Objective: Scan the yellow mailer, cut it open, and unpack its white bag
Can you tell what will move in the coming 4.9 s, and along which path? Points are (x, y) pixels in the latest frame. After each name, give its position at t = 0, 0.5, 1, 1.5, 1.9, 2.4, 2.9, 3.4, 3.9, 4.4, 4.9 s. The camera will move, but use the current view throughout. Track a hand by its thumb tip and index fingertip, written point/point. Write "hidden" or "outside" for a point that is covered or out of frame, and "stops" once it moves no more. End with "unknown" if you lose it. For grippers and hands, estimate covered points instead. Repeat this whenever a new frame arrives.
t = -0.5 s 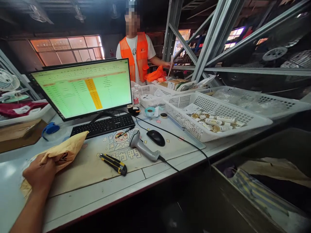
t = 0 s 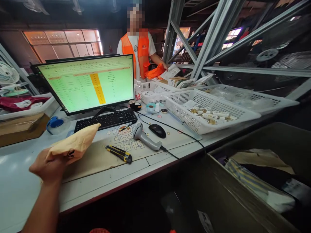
yellow mailer: hidden (83, 154) (81, 153) (77, 160) (75, 166) (78, 165) (76, 167) (80, 164) (80, 164) (79, 161) (59, 158)
gray barcode scanner: (146, 138) (146, 138) (146, 138) (146, 138) (139, 134) (130, 130) (78, 168) (135, 135) (134, 139) (132, 144) (130, 151)
yellow and black utility knife: (119, 153) (119, 153) (119, 153) (119, 153) (119, 153) (119, 153) (119, 153) (119, 153) (119, 153) (119, 153) (114, 144)

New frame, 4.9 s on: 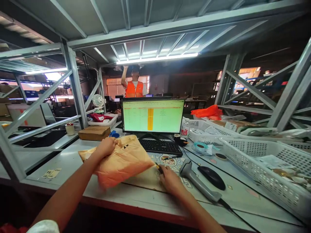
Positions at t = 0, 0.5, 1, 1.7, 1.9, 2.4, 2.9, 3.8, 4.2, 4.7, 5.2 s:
yellow mailer: (121, 161) (126, 172) (126, 175) (128, 176) (131, 180) (131, 182) (119, 171) (109, 181) (113, 177) (109, 171) (121, 167)
yellow and black utility knife: (160, 170) (158, 163) (141, 159) (153, 160) (156, 160) (141, 162) (159, 164) (167, 181) stops
white bag with yellowish tint: hidden hidden hidden hidden hidden hidden hidden (119, 180) (119, 180) (129, 176) (127, 175)
left hand: (117, 143)/(115, 147) (116, 159)/(114, 156) (120, 155)/(114, 163) (120, 162)/(119, 163) (123, 158)/(122, 161) (132, 158)/(129, 159) (114, 154)/(111, 153) (107, 148)/(104, 152) (120, 152)/(119, 149) (127, 184)/(132, 169) (121, 164)/(123, 154)
right hand: (163, 174)/(159, 166) (156, 167)/(154, 160) (141, 163)/(142, 162) (147, 158)/(154, 159) (151, 158)/(158, 160) (145, 162)/(144, 159) (160, 167)/(162, 166) (135, 188)/(142, 195) (136, 186)/(140, 194) (136, 181)/(135, 169) (136, 175)/(138, 159)

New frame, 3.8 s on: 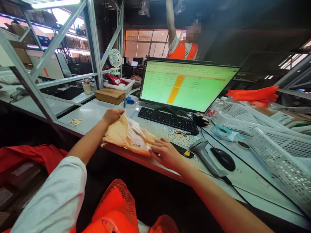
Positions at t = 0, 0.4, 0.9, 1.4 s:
yellow mailer: (124, 136) (128, 134) (125, 129) (137, 128)
white bag with yellowish tint: (136, 138) (136, 138) (146, 136) (146, 135)
left hand: (124, 109)/(121, 112) (138, 115)/(137, 112) (138, 142)/(145, 132) (138, 125)/(141, 117)
right hand: (148, 146)/(153, 153) (149, 145)/(151, 152) (148, 142)/(149, 133) (149, 137)/(154, 125)

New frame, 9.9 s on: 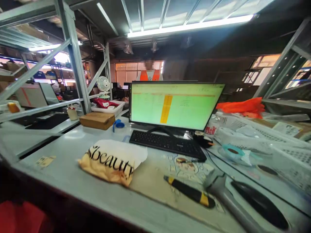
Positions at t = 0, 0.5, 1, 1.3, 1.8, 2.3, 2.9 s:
gray barcode scanner: (228, 199) (228, 199) (228, 199) (228, 199) (228, 199) (228, 199) (209, 192)
white bag with yellowish tint: (114, 161) (114, 161) (114, 161) (113, 163) (115, 144) (125, 168) (125, 180)

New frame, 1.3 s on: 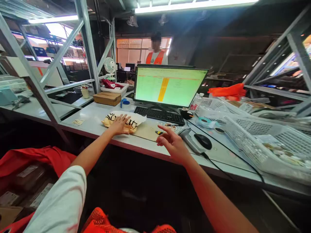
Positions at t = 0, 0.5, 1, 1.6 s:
gray barcode scanner: (191, 140) (191, 140) (191, 140) (184, 132)
white bag with yellowish tint: (124, 122) (126, 109) (133, 125) (133, 131)
left hand: (128, 134)/(130, 119) (114, 104)/(118, 108) (119, 119)/(120, 118) (119, 128)/(117, 124)
right hand: (159, 138)/(156, 126) (160, 127)/(160, 122) (162, 126)/(163, 127) (180, 138)/(184, 140)

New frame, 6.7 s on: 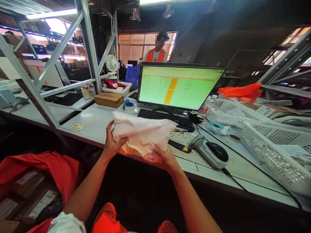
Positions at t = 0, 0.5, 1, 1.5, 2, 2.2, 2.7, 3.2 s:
white bag with yellowish tint: (142, 136) (145, 141) (136, 134) (131, 138) (124, 139) (138, 140) (147, 139) (157, 149)
left hand: (127, 136)/(113, 120) (131, 145)/(129, 137) (122, 131)/(120, 122) (133, 138)/(136, 131) (148, 146)/(148, 148) (128, 137)/(131, 140) (127, 139)/(128, 140) (145, 148)/(131, 149)
right hand: (156, 147)/(153, 139) (159, 150)/(160, 147) (164, 138)/(162, 137) (154, 142)/(153, 142) (157, 147)/(155, 150) (168, 142)/(167, 144) (172, 138)/(170, 138) (149, 163)/(146, 155)

